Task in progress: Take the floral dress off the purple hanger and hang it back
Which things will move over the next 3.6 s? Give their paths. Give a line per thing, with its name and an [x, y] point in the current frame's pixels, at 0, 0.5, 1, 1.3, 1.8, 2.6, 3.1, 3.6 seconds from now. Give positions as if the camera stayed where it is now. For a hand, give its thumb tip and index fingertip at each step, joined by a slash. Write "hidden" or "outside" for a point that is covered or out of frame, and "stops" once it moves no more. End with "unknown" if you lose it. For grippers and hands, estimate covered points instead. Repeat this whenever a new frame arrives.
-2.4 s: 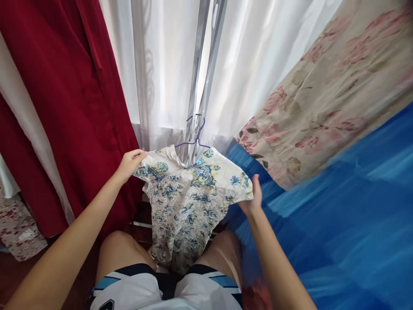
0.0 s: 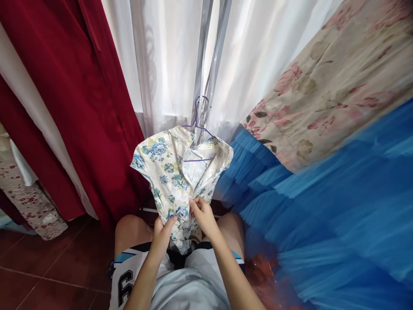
white dress with blue flowers: [179, 185] [181, 186] [185, 191] [187, 189] [188, 183] [187, 174] [190, 207] [202, 234]
left hand: [178, 216]/[174, 206] [174, 220]/[172, 213] [177, 214]/[176, 207] [191, 212]/[191, 216] [197, 210]/[197, 212] [133, 136]/[137, 142] [179, 173]/[179, 180] [206, 214]/[210, 215]
right hand: [190, 199]/[192, 207] [191, 205]/[192, 211] [190, 209]/[193, 216] [190, 193]/[192, 201] [198, 140]/[198, 148] [202, 163]/[206, 169] [204, 206]/[206, 205] [209, 212]/[206, 214]

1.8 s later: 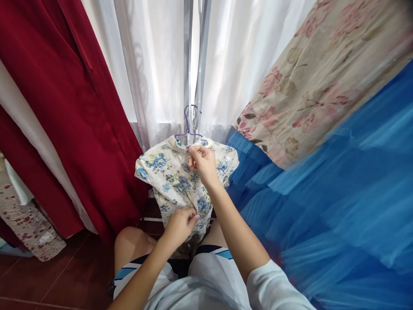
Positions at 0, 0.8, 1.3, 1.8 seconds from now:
white dress with blue flowers: [184, 189] [182, 181] [187, 213] [200, 239]
left hand: [195, 215]/[196, 217] [128, 147]/[131, 153] [174, 180]/[175, 187] [202, 219]/[206, 219]
right hand: [189, 147]/[190, 154] [195, 169]/[200, 175] [202, 211]/[204, 209] [205, 216]/[203, 218]

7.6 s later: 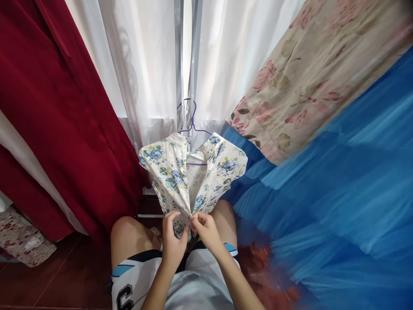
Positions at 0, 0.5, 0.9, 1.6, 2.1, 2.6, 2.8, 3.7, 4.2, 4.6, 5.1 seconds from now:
white dress with blue flowers: [185, 189] [188, 188] [190, 185] [188, 193] [193, 186] [188, 182] [192, 189] [217, 187] [205, 241] [207, 230] [202, 211]
left hand: [182, 226]/[177, 216] [190, 229]/[192, 235] [192, 233]/[197, 235] [194, 155]/[201, 148] [194, 151]/[202, 148] [143, 132]/[143, 131] [142, 156]/[143, 157] [199, 190]/[204, 191] [213, 205]/[216, 203] [189, 229]/[192, 231] [146, 205]/[157, 207]
right hand: [190, 218]/[195, 230] [193, 215]/[196, 227] [194, 148]/[193, 159] [199, 151]/[198, 160] [203, 156]/[201, 163] [197, 168]/[197, 175] [203, 178]/[202, 185] [202, 216]/[205, 213] [204, 219]/[202, 217] [220, 204]/[219, 206] [225, 180]/[218, 179]

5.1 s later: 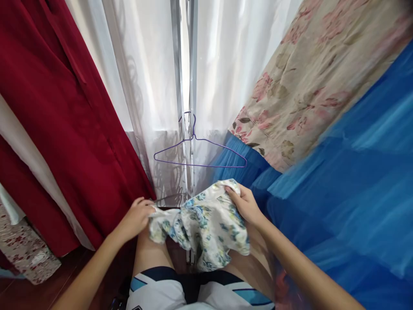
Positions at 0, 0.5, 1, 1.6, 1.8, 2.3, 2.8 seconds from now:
white dress with blue flowers: [206, 224] [188, 197] [190, 208] [201, 202] [205, 204] [190, 200] [189, 198]
purple wire hanger: [196, 149] [196, 149] [197, 148] [193, 144] [191, 145] [188, 147] [186, 144]
left hand: [150, 217]/[161, 219] [148, 164]/[154, 167] [170, 156]/[175, 152] [165, 153]/[169, 151] [170, 149]/[172, 149] [173, 146]/[174, 151] [155, 143]/[160, 145]
right hand: [228, 189]/[222, 189] [208, 168]/[207, 167] [216, 177]/[216, 164] [235, 159]/[234, 160] [229, 157]/[221, 168] unknown

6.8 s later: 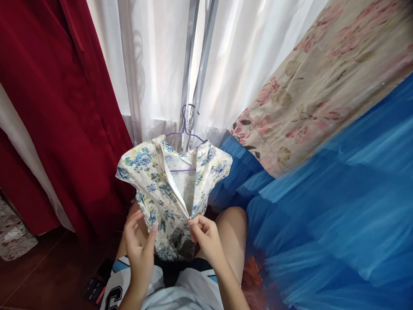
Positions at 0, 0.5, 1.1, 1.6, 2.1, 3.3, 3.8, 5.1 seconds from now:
white dress with blue flowers: [174, 196] [176, 188] [175, 187] [182, 186] [181, 180] [177, 242] [213, 233] [180, 181]
purple wire hanger: [185, 140] [185, 140] [185, 140] [185, 140] [185, 140] [185, 140] [185, 140] [179, 134]
left hand: [157, 224]/[147, 213] [180, 215]/[179, 217] [180, 225]/[182, 228] [180, 185]/[184, 183] [153, 119]/[156, 119] [190, 188]/[191, 190] [200, 233]/[207, 223] [135, 144]/[139, 147]
right hand: [189, 220]/[194, 234] [177, 213]/[181, 224] [188, 165]/[186, 174] [191, 145]/[188, 153] [186, 156]/[189, 164] [193, 221]/[177, 230] [218, 206]/[226, 217] [198, 142]/[195, 145]

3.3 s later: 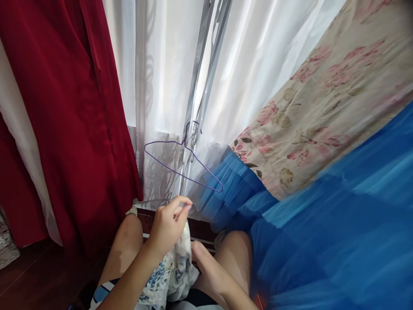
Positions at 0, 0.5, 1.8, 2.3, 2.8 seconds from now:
white dress with blue flowers: [173, 271] [213, 262] [180, 198] [186, 210] [183, 211]
left hand: [190, 208]/[191, 210] [199, 261]/[206, 248] [137, 156]/[141, 159] [157, 149]/[154, 150] [165, 155]/[167, 152]
right hand: [191, 246]/[173, 256] [218, 230]/[227, 243] [200, 160]/[197, 162] [213, 168]/[209, 165] unknown

